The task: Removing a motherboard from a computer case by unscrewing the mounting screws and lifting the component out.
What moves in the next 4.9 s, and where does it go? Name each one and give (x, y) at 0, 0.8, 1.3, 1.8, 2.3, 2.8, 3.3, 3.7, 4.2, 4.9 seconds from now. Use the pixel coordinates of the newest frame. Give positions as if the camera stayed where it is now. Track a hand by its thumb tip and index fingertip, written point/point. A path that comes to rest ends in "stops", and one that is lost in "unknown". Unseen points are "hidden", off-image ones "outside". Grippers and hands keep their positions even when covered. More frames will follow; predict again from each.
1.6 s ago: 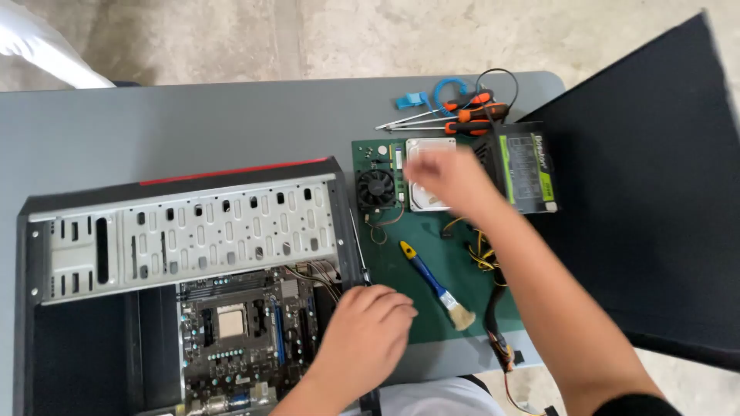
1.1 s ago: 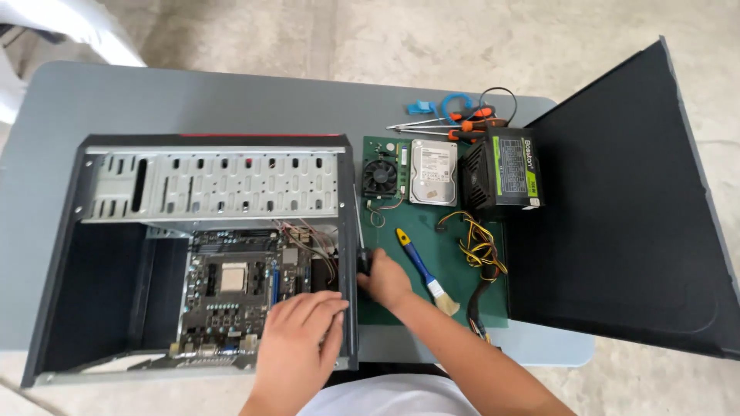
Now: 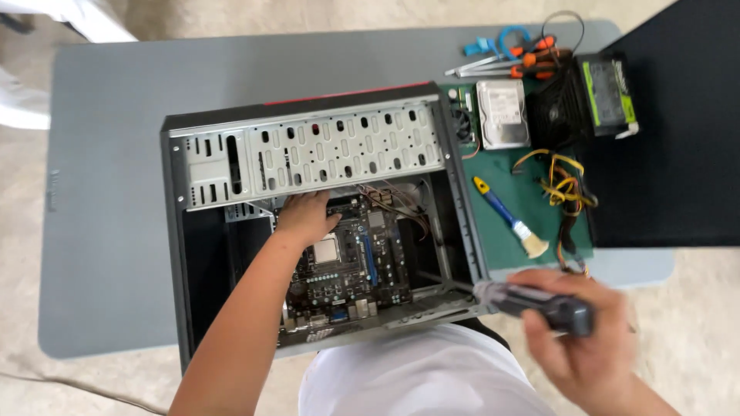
screwdriver with clear and black handle: (503, 297) (442, 303) (438, 301) (423, 309) (419, 307) (406, 308) (406, 310) (396, 286) (387, 289) (397, 282)
left hand: (341, 215)/(328, 193) (350, 226)/(338, 189) (351, 226)/(337, 188) (351, 226)/(338, 190) (352, 226)/(339, 190) (351, 227)/(338, 189) (372, 262)/(382, 234) (406, 321)/(408, 302) (397, 311)/(419, 305) (408, 309)/(399, 294)
right hand: (531, 320)/(553, 286) (462, 327)/(482, 308) (458, 324)/(477, 304) (441, 332)/(460, 314) (438, 330)/(457, 310) (420, 338)/(424, 316) (450, 344)/(437, 354) (423, 317)/(412, 300) (426, 321)/(384, 308) (411, 296)/(418, 277)

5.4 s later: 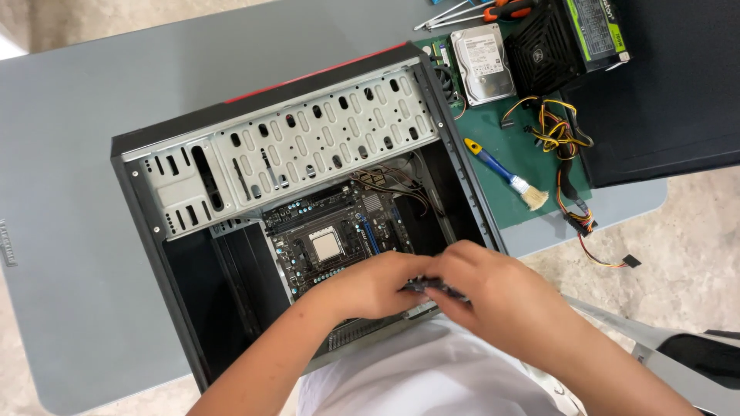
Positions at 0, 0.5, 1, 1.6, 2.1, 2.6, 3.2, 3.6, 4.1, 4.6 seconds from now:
screwdriver with clear and black handle: (421, 284) (416, 281) (447, 276) (530, 279) (531, 269) (501, 267) (324, 296) (307, 292) stops
left hand: (421, 294)/(450, 286) (425, 302)/(425, 281) (442, 294)/(447, 258) (377, 212)/(370, 242) (320, 203)/(315, 201) (323, 204)/(312, 198) (312, 322)/(323, 299) (304, 307)/(308, 297) stops
right hand: (435, 293)/(431, 278) (437, 316)/(418, 274) (456, 294)/(462, 257) (558, 303)/(589, 278) (566, 285)/(599, 264) (529, 278)/(561, 248) (318, 305)/(321, 283) (288, 296)/(288, 278) (290, 297)/(292, 280) (293, 298)/(295, 280)

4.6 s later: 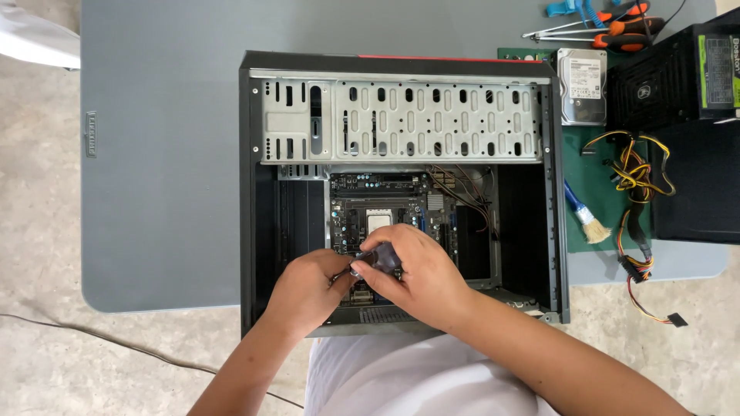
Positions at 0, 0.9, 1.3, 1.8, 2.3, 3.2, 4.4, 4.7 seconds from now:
screwdriver with clear and black handle: (365, 263) (367, 266) (366, 266) (366, 264) (320, 282) hidden (331, 273) (335, 266)
left hand: (350, 275)/(353, 267) (349, 275)/(356, 269) (350, 276)/(355, 272) (348, 275)/(358, 268) (346, 302)/(355, 290) (347, 285)/(333, 283) (337, 283)/(324, 273) (340, 285)/(328, 288)
right hand: (360, 262)/(367, 245) (361, 271)/(370, 252) (362, 270)/(371, 252) (360, 267)/(369, 250) (362, 303)/(352, 317) (344, 308)/(331, 301) (326, 289)/(328, 253) (325, 292)/(337, 258)

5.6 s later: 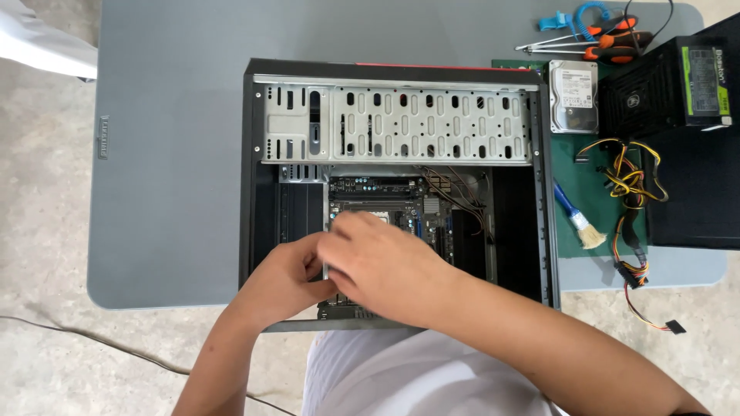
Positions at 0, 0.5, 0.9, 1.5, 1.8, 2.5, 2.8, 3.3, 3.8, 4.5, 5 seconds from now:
screwdriver with clear and black handle: (326, 269) (338, 260) (336, 259) (523, 230) (653, 242) outside outside (524, 176) (515, 190) (514, 181) (515, 181)
left hand: (336, 283)/(329, 280) (346, 279)/(326, 280) (344, 277)/(330, 270) (329, 185)/(359, 196) (433, 184)/(436, 220) (418, 227)/(430, 251) (400, 232)/(413, 252) (383, 175)/(388, 185) (403, 193)/(398, 182) (414, 194)/(406, 174) (415, 195)/(408, 174)
right hand: (337, 270)/(329, 259) (336, 278)/(340, 246) (338, 275)/(330, 249) (577, 244)/(615, 202) (724, 261)/outside outside outside (552, 170)/(585, 145) (557, 181)/(582, 168) (550, 170)/(573, 157) (551, 169)/(574, 158)

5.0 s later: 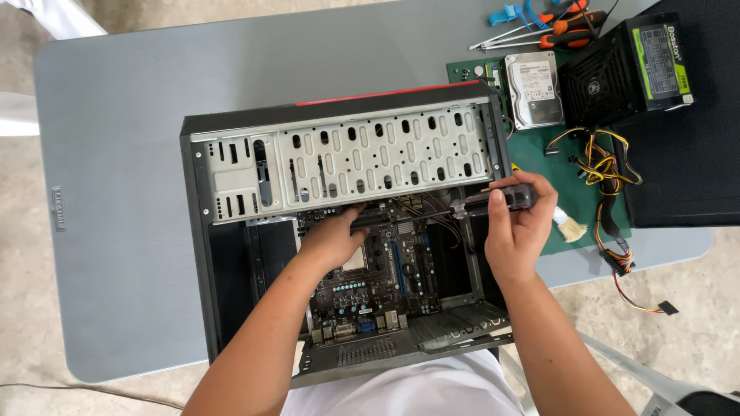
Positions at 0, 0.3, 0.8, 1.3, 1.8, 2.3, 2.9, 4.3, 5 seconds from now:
screwdriver with clear and black handle: (467, 207) (468, 207) (467, 206) (458, 207) (431, 226) (424, 241) (412, 228) (417, 213) (413, 211)
left hand: (369, 234)/(363, 208) (369, 235)/(363, 207) (370, 233)/(364, 206) (369, 236)/(364, 207) (431, 246)/(422, 230) (426, 243)/(412, 241) (421, 240)/(406, 237) (420, 225)/(416, 208) (411, 213)/(411, 202)
right hand: (501, 191)/(522, 178) (501, 192)/(522, 178) (502, 191)/(521, 178) (476, 197)/(506, 178) (426, 238)/(438, 234) (424, 258)/(418, 245) (415, 253)/(402, 228) (422, 218)/(424, 188) (415, 227)/(418, 180)

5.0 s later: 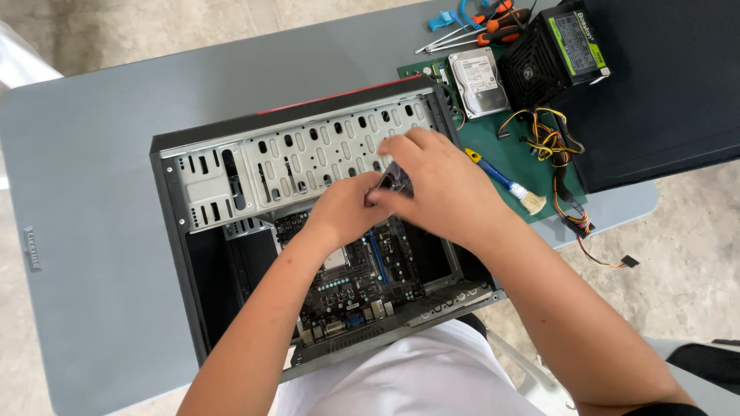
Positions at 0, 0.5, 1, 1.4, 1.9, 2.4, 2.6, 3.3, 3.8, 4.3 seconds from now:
screwdriver with clear and black handle: (383, 188) (385, 186) (388, 188) (403, 190) (428, 212) (438, 216) (439, 215) (443, 246) stops
left hand: (382, 193)/(382, 187) (391, 203)/(383, 185) (391, 200)/(388, 182) (404, 211)/(407, 189) (357, 221)/(368, 229) stops
right hand: (384, 198)/(381, 155) (390, 188)/(382, 154) (393, 195)/(385, 154) (415, 187)/(413, 159) (463, 205)/(469, 176) (472, 212)/(480, 184) (470, 213)/(476, 183) (460, 250)/(460, 226) (455, 250)/(454, 227) (454, 249)/(451, 229)

